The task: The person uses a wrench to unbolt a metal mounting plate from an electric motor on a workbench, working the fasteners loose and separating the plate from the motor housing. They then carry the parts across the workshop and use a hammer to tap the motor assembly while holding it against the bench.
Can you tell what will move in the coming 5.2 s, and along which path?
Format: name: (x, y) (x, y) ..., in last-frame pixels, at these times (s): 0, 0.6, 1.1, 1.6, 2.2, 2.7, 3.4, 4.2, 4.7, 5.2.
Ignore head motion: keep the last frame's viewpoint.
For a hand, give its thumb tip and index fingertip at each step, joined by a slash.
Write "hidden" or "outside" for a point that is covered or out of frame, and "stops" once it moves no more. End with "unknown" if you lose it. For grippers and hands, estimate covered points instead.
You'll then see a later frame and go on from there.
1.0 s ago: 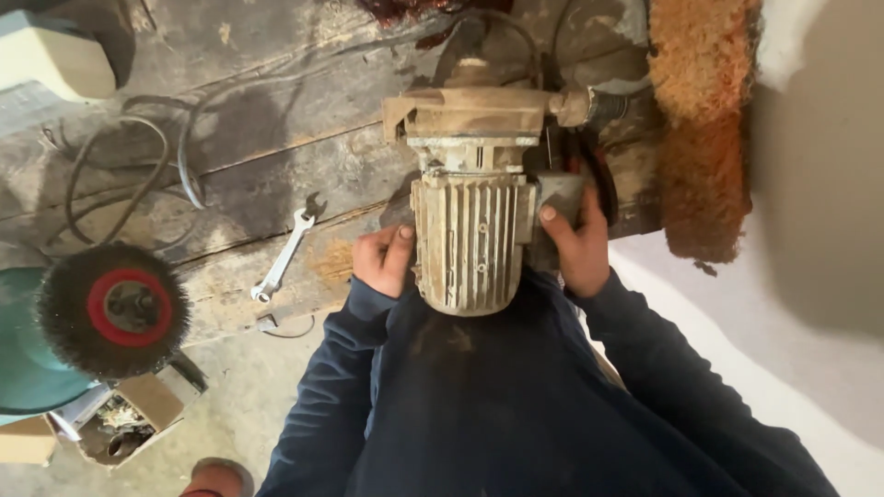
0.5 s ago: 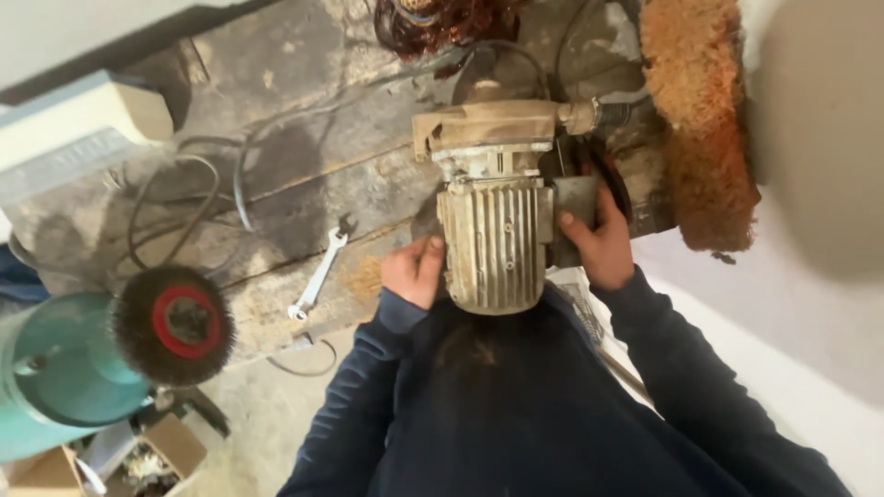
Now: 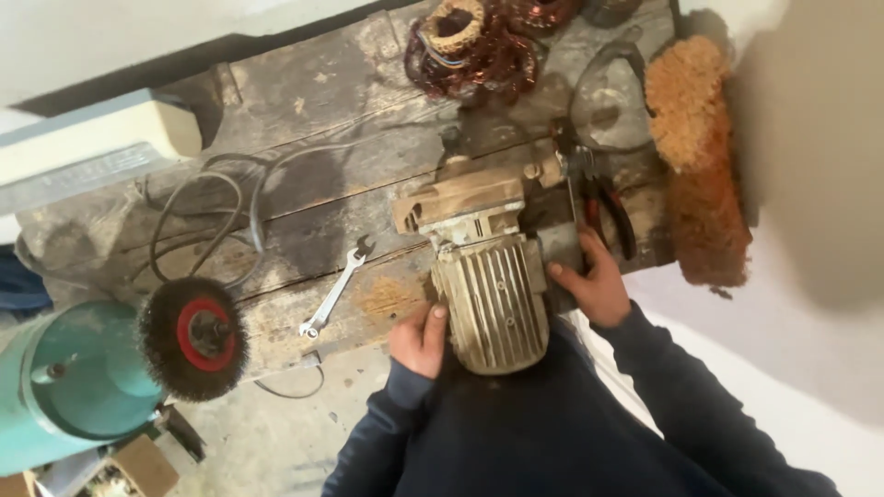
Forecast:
ribbed electric motor with pump housing: (483, 265) (478, 311) (473, 310) (457, 286) (490, 255) stops
wooden-handled hammer: hidden (380, 470) (380, 470) (380, 470) (380, 470) (380, 470) (380, 470) (380, 470) (394, 480) outside
left hand: (442, 307)/(440, 314) (430, 348)/(429, 358) (428, 369)/(435, 362) (414, 354)/(423, 361) (375, 471)/(376, 473) (352, 485)/(355, 478) (417, 489)/(426, 482) unknown
right hand: (554, 268)/(557, 243) (536, 308)/(542, 272) (543, 297)/(557, 273) (571, 343)/(565, 337) (484, 392)/(481, 379) (414, 420)/(414, 408) (352, 370)/(357, 354) (389, 488)/(385, 493) (393, 482)/(388, 491) outside

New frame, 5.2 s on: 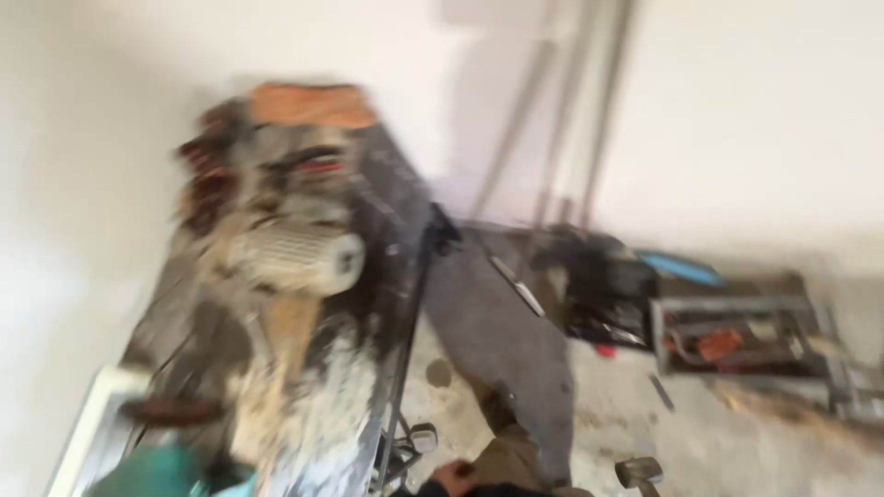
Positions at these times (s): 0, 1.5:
ribbed electric motor with pump housing: (290, 255) (330, 267)
wooden-handled hammer: (644, 483) (464, 226)
left hand: (483, 469)/(475, 457) (349, 244)/(331, 218)
right hand: (620, 456)/(636, 442) (463, 226)/(446, 229)

